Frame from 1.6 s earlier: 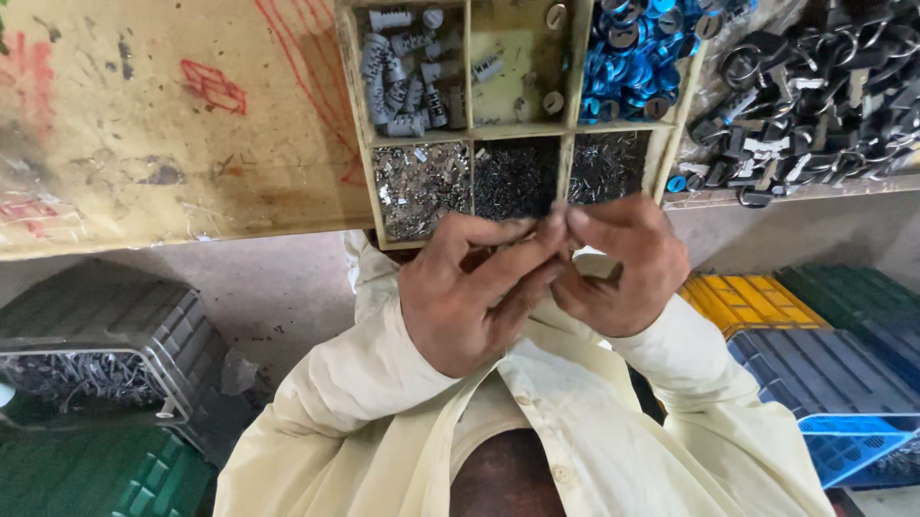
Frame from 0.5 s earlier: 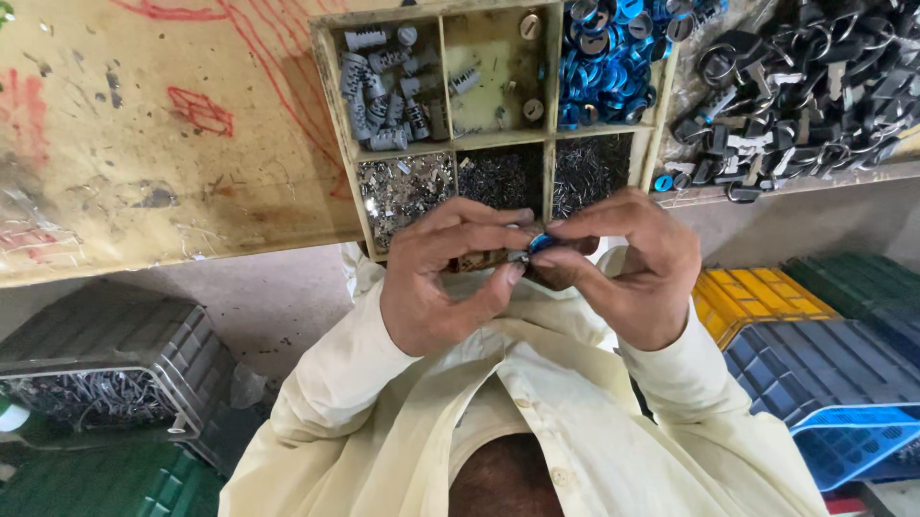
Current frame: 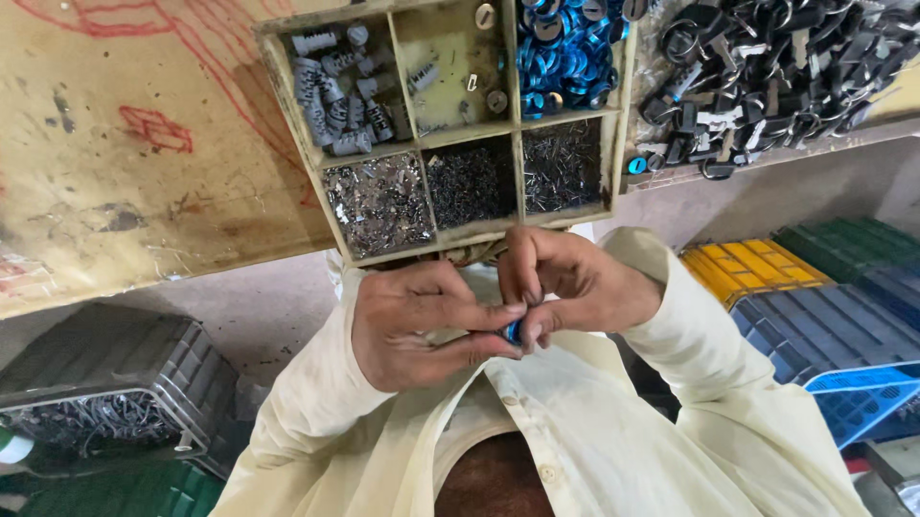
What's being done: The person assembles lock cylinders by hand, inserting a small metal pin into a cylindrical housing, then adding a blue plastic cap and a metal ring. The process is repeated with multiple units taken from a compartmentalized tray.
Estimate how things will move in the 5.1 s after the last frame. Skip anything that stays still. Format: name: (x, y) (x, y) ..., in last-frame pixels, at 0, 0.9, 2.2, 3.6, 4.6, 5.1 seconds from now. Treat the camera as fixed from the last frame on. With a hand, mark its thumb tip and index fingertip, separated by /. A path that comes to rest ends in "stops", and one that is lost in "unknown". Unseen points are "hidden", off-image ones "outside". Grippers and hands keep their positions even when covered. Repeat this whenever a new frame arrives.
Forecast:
grey lock cylinder: (469, 239) (453, 212) hidden hidden hidden hidden
blue lock cap: (513, 332) (470, 220) hidden hidden hidden hidden
small metal shutter plate: hidden hidden (385, 257) (468, 249) (465, 267) (482, 257)
left hand: (498, 358)/(506, 314) (476, 276)/(488, 248) (384, 274)/(364, 247) (447, 266)/(454, 247) (457, 274)/(466, 262) (472, 275)/(472, 252)
right hand: (525, 313)/(536, 280) (541, 262)/(560, 242) (465, 234)/(454, 220) (497, 252)/(495, 243) (532, 203)/(550, 189) (549, 189)/(554, 181)

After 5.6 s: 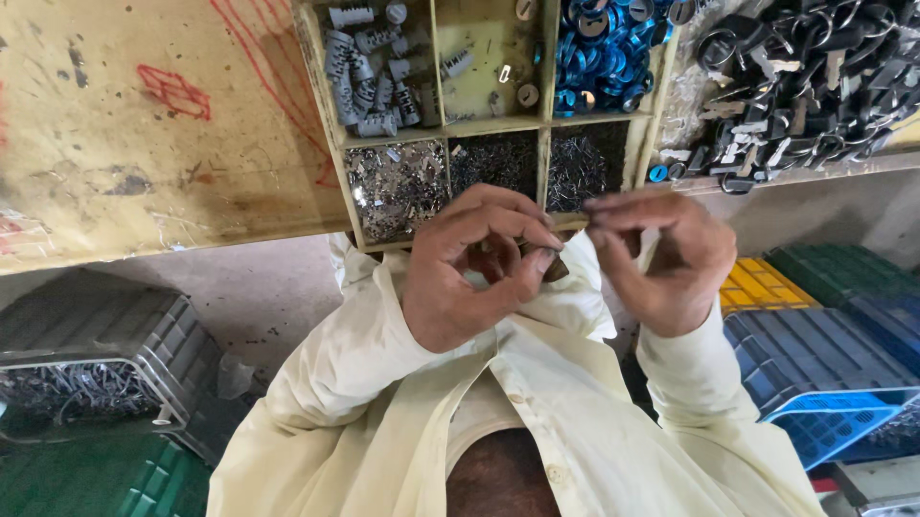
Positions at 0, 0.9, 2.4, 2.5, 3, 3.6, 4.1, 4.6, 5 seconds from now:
grey lock cylinder: hidden hidden (421, 221) (469, 245) (482, 247) (539, 269) (505, 244) (531, 239) (519, 242)
blue lock cap: hidden hidden hidden hidden hidden hidden hidden (566, 211) (534, 224)
small metal shutter plate: (555, 250) (529, 235) (403, 250) (436, 257) (471, 242) hidden hidden hidden hidden
left hand: (540, 265)/(544, 247) (513, 247)/(523, 232) (388, 263)/(373, 245) (423, 273)/(412, 257) (470, 266)/(444, 246) (518, 291)/(523, 265) (493, 278)/(503, 245) (521, 272)/(540, 204) (512, 256)/(528, 216)
right hand: (590, 232)/(608, 221) (540, 250)/(557, 239) (441, 219)/(429, 191) (475, 241)/(473, 217) (501, 244)/(489, 227) (522, 275)/(546, 258) (566, 144)/(580, 126) (585, 212)/(603, 182) (556, 236)/(565, 213)

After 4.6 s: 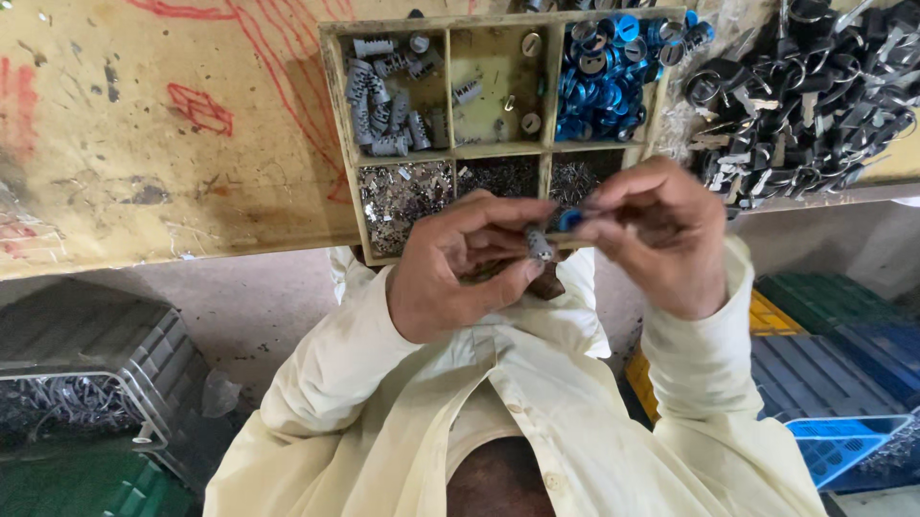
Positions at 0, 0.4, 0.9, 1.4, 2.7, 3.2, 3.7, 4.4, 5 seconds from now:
grey lock cylinder: (538, 244) (527, 246) hidden hidden (464, 291) (472, 291) hidden hidden hidden
blue lock cap: (569, 220) (538, 233) (537, 301) (568, 277) (487, 290) (497, 291) hidden hidden hidden
small metal shutter plate: hidden hidden hidden hidden hidden hidden hidden (385, 324) (501, 230)
left hand: (528, 274)/(546, 212) (520, 259)/(535, 223) (525, 324)/(531, 297) (559, 296)/(573, 259) (474, 310)/(482, 286) (491, 308)/(498, 280) (428, 235)/(422, 224) (395, 324)/(400, 303) (484, 245)/(493, 222)
right hand: (587, 221)/(603, 193) (558, 244)/(567, 223) (551, 300)/(557, 286) (730, 95)/(765, 78) (527, 300)/(533, 304) (516, 302)/(523, 300) (621, 151)/(624, 166) (500, 218)/(500, 209) (529, 230)/(533, 220)

